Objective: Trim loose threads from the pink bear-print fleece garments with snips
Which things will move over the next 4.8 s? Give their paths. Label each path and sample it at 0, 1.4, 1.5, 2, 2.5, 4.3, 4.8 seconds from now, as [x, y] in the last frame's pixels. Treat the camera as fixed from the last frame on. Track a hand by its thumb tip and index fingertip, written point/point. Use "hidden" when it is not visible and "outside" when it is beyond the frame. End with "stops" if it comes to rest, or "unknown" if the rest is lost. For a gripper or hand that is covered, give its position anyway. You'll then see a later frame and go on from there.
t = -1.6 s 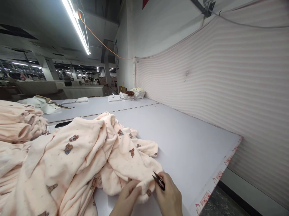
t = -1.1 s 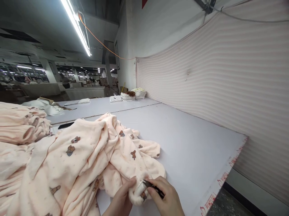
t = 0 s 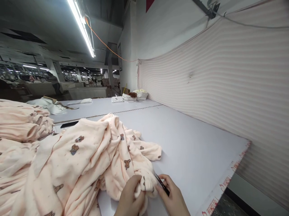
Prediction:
black thread snips: [163, 185] [154, 189] [151, 189] [161, 179] [147, 186] [131, 185] [156, 165]
bunch of pink bear-print fleece garments: [93, 163] [87, 167] [87, 167] [87, 166] [87, 163] [87, 164] [90, 159]
left hand: [143, 189]/[146, 182] [136, 185]/[141, 186] [136, 186]/[142, 187] [115, 171]/[118, 171] [92, 194]/[86, 214] unknown
right hand: [156, 186]/[156, 182] [149, 189]/[145, 181] [147, 189]/[142, 182] [157, 183]/[154, 173] [155, 189]/[147, 179] [132, 193]/[128, 181] [153, 163]/[150, 162]

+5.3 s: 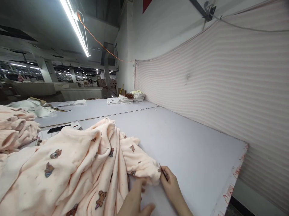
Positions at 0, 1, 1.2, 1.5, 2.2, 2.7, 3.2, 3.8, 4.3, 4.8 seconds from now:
black thread snips: [164, 173] [158, 200] [155, 201] [153, 180] [159, 191] [152, 202] [161, 197] [151, 191] [148, 199] [152, 197]
bunch of pink bear-print fleece garments: [79, 169] [78, 175] [78, 174] [79, 174] [76, 173] [71, 180] [72, 181] [69, 183] [68, 186] [71, 185]
right hand: [160, 171]/[158, 173] [155, 201]/[150, 189] [155, 201]/[149, 190] [159, 187]/[153, 176] [151, 193]/[151, 184] [150, 194]/[148, 180] [152, 193]/[152, 195] [145, 192]/[145, 191] [145, 200]/[139, 185] [151, 199]/[145, 194]

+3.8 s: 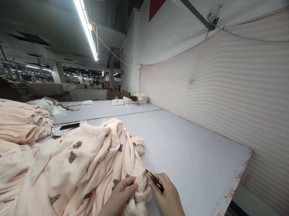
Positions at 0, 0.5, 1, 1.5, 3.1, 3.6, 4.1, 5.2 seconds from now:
black thread snips: [155, 181] [153, 187] [156, 188] [144, 199] [108, 142] [136, 154] [153, 142] [112, 144]
bunch of pink bear-print fleece garments: [88, 168] [88, 170] [88, 171] [86, 178] [96, 161] [103, 162] [115, 172] [112, 148]
left hand: [140, 182]/[144, 183] [140, 180]/[144, 181] [131, 191]/[136, 182] [129, 199]/[132, 193] unknown
right hand: [151, 181]/[150, 181] [150, 187]/[145, 175] [155, 190]/[150, 185] [143, 200]/[140, 191] [107, 144]/[104, 142] [134, 150]/[130, 152] [149, 141]/[148, 142] [111, 145]/[107, 142]

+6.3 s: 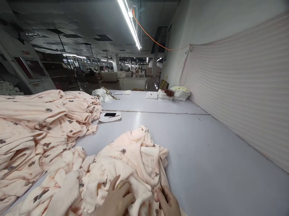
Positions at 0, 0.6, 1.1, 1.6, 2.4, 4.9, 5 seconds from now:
black thread snips: [153, 182] [155, 190] [139, 187] [146, 171] [156, 162] [142, 142] [143, 139]
bunch of pink bear-print fleece garments: [124, 175] [123, 181] [118, 186] [114, 185] [122, 168] [110, 174] [111, 173]
left hand: [130, 209]/[134, 205] outside/[134, 195] unknown

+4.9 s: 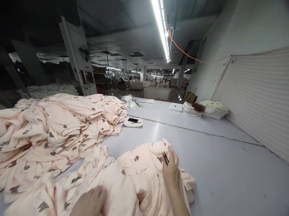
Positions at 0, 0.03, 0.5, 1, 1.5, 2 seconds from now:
black thread snips: [166, 158] [167, 155] [171, 173] [151, 178] [154, 177] [178, 184]
bunch of pink bear-print fleece garments: [131, 183] [132, 182] [142, 177] [141, 179] [141, 176] [147, 174]
left hand: [104, 211]/[112, 200] [104, 211]/[112, 200] [140, 171]/[143, 169] [139, 180]/[140, 185] [140, 193]/[143, 199] [163, 181]/[162, 169]
right hand: [163, 155]/[166, 149] [164, 153]/[167, 147] [171, 171]/[171, 167] [153, 180]/[149, 174] [158, 179]/[156, 179] [173, 179]/[170, 174]

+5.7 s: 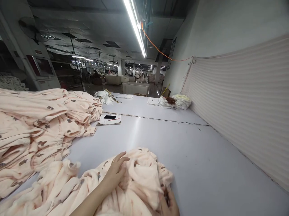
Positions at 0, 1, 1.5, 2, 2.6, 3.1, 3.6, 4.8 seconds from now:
black thread snips: hidden [163, 183] [166, 185] [169, 187] [165, 197] [148, 177] [120, 203] [110, 198]
bunch of pink bear-print fleece garments: [124, 187] [125, 182] [125, 186] [126, 186] [122, 192] [100, 203] outside outside
left hand: [126, 171]/[131, 162] [126, 205]/[125, 206] [144, 210]/[149, 204] unknown

